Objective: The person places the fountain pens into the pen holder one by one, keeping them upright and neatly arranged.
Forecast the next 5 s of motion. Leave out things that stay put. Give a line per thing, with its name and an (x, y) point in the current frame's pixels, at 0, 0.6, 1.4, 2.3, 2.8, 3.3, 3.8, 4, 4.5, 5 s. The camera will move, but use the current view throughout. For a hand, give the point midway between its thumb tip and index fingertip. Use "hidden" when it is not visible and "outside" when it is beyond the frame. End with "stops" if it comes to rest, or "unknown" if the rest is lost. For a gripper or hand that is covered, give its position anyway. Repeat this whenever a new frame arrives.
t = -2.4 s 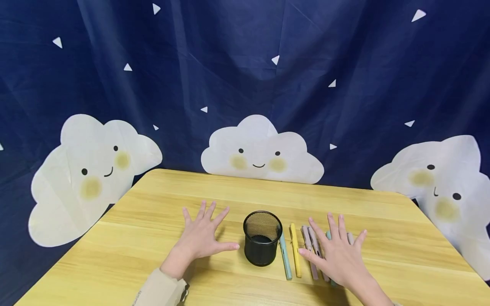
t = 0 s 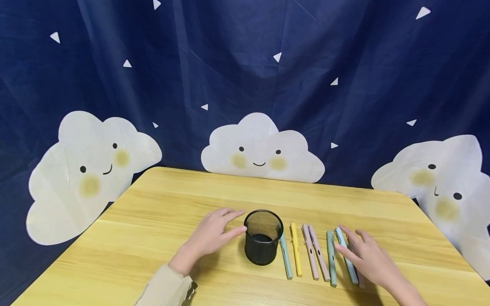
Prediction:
left hand: (244, 220) (250, 223) (253, 224) stops
right hand: (337, 237) (346, 238) (350, 240) (353, 240) (351, 239) (350, 240) (350, 242) (350, 243) (352, 245) (356, 244)

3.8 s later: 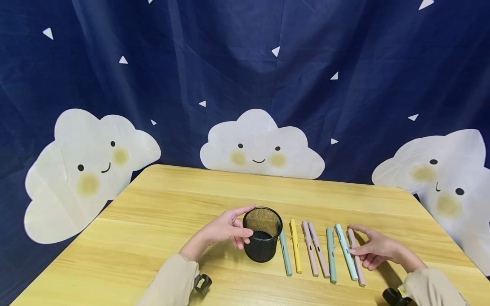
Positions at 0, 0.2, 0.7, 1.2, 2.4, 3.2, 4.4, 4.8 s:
pale pink fountain pen: (357, 257) (358, 257) (358, 258) (362, 257) (356, 243) (343, 236) (323, 224) (317, 218)
right hand: (350, 239) (350, 240) (352, 242) (356, 241) (352, 227) (342, 219) (322, 206) (317, 201)

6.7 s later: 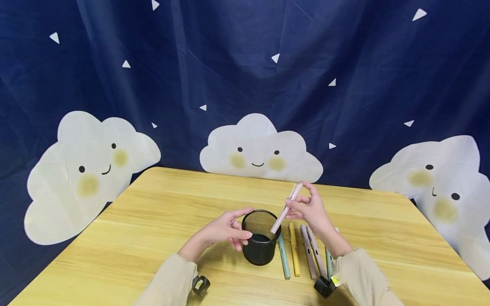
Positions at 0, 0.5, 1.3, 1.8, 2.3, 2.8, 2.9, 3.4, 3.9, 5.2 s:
pale pink fountain pen: (286, 208) (280, 212) (272, 218) (268, 225) (265, 231) (261, 233) stops
left hand: (252, 222) (251, 222) (251, 222) (252, 222) (248, 218) (247, 221) (246, 222) (246, 220) (260, 220) (264, 226)
right hand: (293, 192) (286, 195) (275, 202) (272, 205) (269, 209) (270, 210) (271, 211) (276, 212) (279, 214) (296, 221)

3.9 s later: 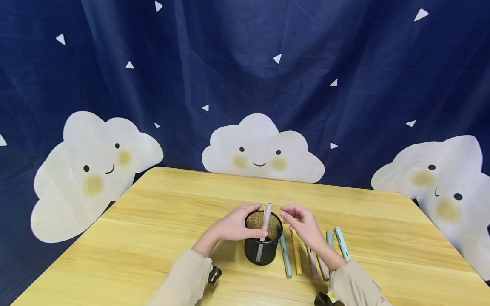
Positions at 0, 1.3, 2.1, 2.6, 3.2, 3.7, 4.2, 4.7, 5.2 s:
right hand: (281, 213) (298, 220) (320, 223) (330, 228) (337, 233) (338, 232) (337, 234) (337, 238) (339, 241)

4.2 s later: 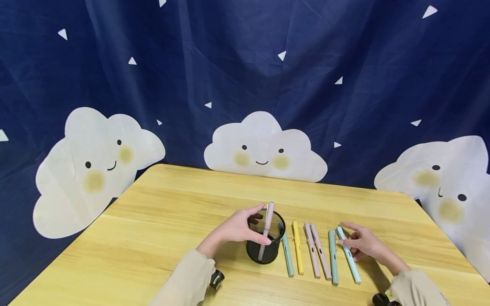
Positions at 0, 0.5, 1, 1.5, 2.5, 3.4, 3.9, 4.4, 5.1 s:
light blue fountain pen: (349, 255) (350, 257) (352, 260) (355, 262) (348, 253) (330, 239) (322, 227) (309, 216) (297, 211)
right hand: (339, 234) (340, 238) (342, 241) (343, 241) (337, 229) (326, 214) (324, 206) (319, 195) (309, 193)

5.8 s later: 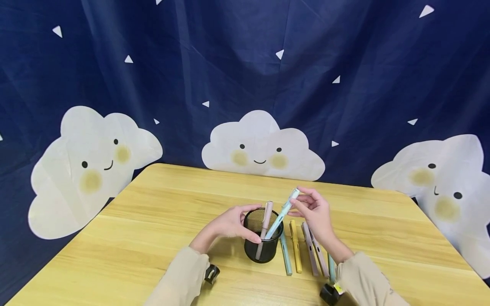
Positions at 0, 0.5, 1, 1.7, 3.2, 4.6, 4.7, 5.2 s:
light blue fountain pen: (282, 215) (275, 221) (273, 225) (271, 232) stops
right hand: (292, 196) (284, 200) (280, 203) (277, 207) (292, 210) (317, 220) (317, 220) (324, 223)

